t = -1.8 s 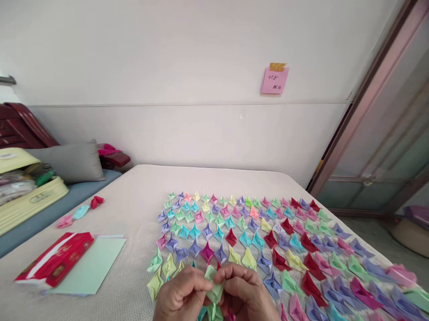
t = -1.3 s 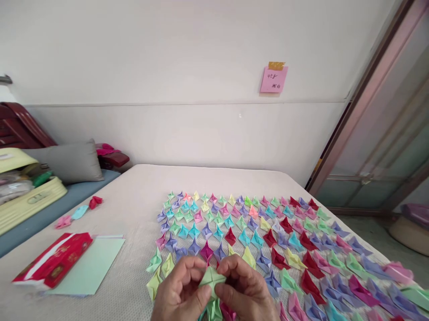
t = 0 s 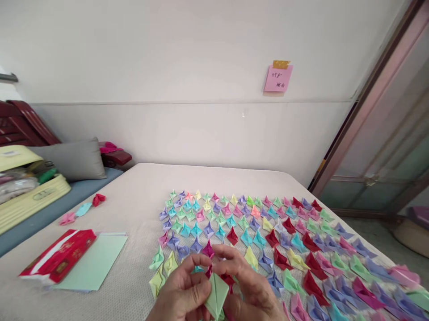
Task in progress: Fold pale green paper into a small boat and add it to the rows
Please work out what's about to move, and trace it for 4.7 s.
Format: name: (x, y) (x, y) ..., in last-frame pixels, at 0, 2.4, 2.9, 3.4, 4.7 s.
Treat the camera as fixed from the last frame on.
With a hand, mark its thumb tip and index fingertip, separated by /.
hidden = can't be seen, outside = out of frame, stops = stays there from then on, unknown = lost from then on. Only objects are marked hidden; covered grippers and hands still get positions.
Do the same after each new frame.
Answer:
pale green paper boat: (217, 295) hidden hidden hidden (215, 280)

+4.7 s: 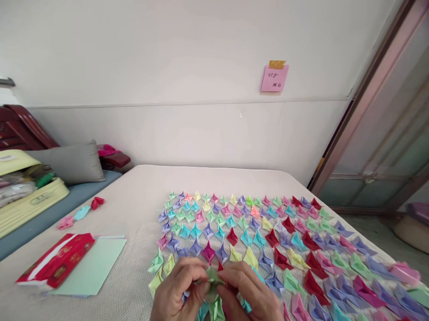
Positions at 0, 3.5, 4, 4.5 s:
right hand: (221, 284)/(216, 281) (222, 283)/(212, 282) (224, 281)/(216, 290) (222, 282)/(215, 291)

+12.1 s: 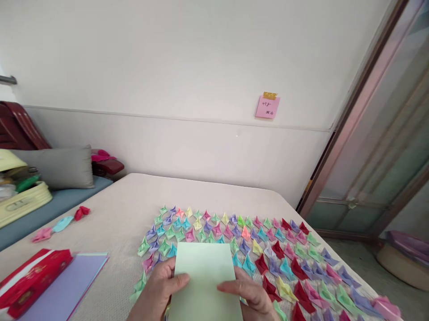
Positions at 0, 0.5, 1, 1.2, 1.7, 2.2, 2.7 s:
pale green paper sheet: (204, 282) (217, 272) (218, 282) (218, 283) stops
left hand: (192, 272)/(198, 259) (185, 256)/(193, 250) (198, 267)/(189, 285) (198, 268)/(192, 283) (198, 267)/(183, 253) stops

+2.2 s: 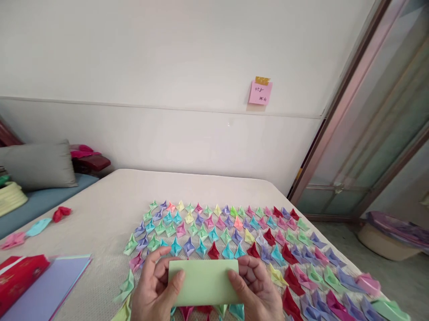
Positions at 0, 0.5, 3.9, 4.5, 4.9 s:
left hand: (183, 265)/(168, 249) (181, 264)/(169, 250) (193, 301)/(198, 257) (189, 292)/(190, 253) (193, 307)/(201, 263)
right hand: (232, 266)/(239, 262) (230, 266)/(238, 262) (218, 290)/(213, 254) (215, 287)/(212, 288) (222, 272)/(225, 292)

